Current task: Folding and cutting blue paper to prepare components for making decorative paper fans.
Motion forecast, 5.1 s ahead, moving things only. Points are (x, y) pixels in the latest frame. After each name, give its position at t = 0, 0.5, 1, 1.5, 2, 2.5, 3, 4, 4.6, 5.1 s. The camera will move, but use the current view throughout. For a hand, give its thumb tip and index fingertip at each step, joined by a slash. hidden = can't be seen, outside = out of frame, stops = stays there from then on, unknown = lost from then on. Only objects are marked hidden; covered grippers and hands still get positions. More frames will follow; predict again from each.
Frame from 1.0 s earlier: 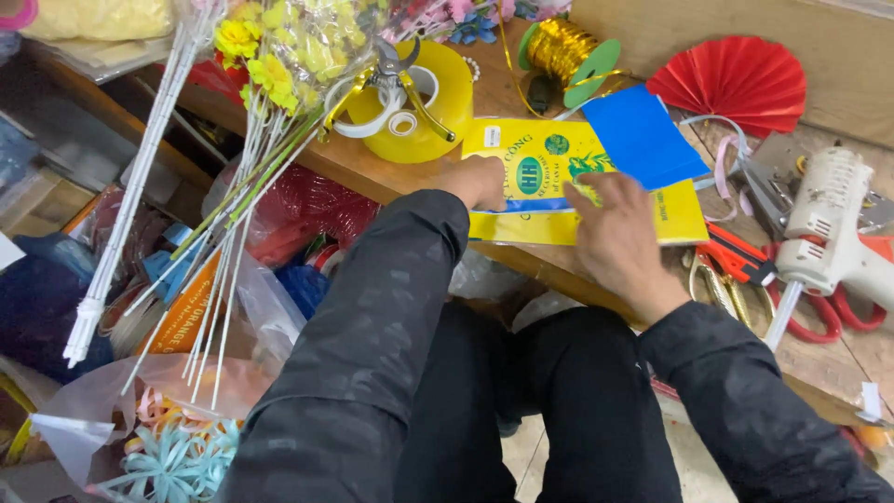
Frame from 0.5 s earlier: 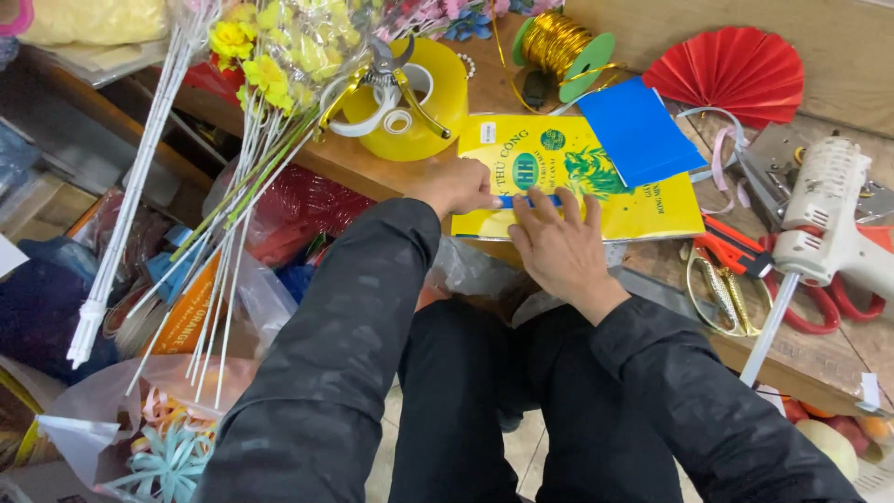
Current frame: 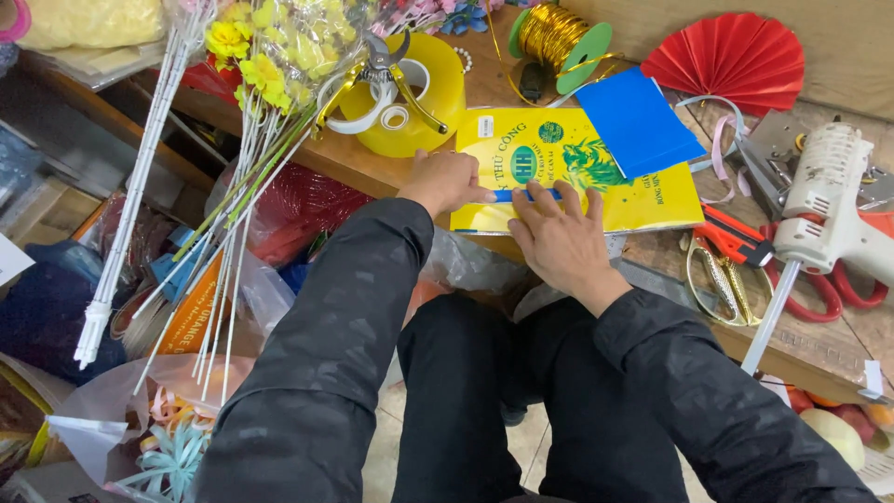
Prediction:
folded blue paper strip: (528, 196) (527, 195) (527, 194) (521, 165) (516, 199) (565, 257) (639, 322) (642, 369) (650, 380) (660, 343)
left hand: (494, 196)/(475, 192) (489, 192)/(463, 186) (479, 191)/(463, 185) (466, 193)/(454, 185) (489, 212)/(483, 184) (541, 278)/(538, 257) (643, 358)/(645, 365) (674, 353)/(680, 374) (691, 370)/(695, 379) (635, 408)/(637, 397)
right hand: (508, 221)/(515, 197) (511, 221)/(513, 198) (574, 215)/(568, 199) (540, 192)/(557, 136) (545, 204)/(537, 183) (589, 242)/(600, 208) (691, 253)/(666, 260) (669, 310)/(666, 317) (686, 293)/(690, 303) (695, 280)/(683, 280)

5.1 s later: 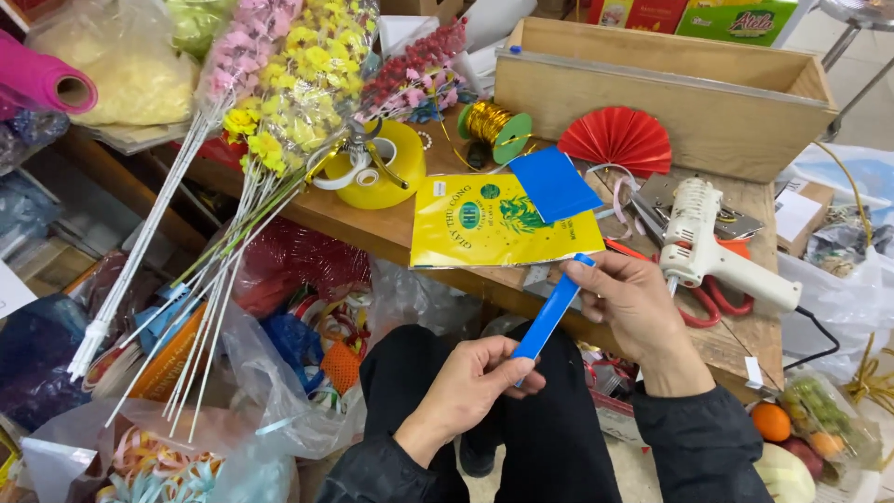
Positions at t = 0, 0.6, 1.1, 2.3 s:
folded blue paper strip: (550, 316) (549, 315) (514, 321) (517, 330)
left hand: (532, 363)/(537, 359) (523, 338)/(521, 309) (519, 326)/(517, 322) (516, 337)/(510, 331)
right hand: (571, 269)/(566, 272) (571, 308)/(569, 294) (522, 334)/(534, 292) (529, 341)/(539, 298)

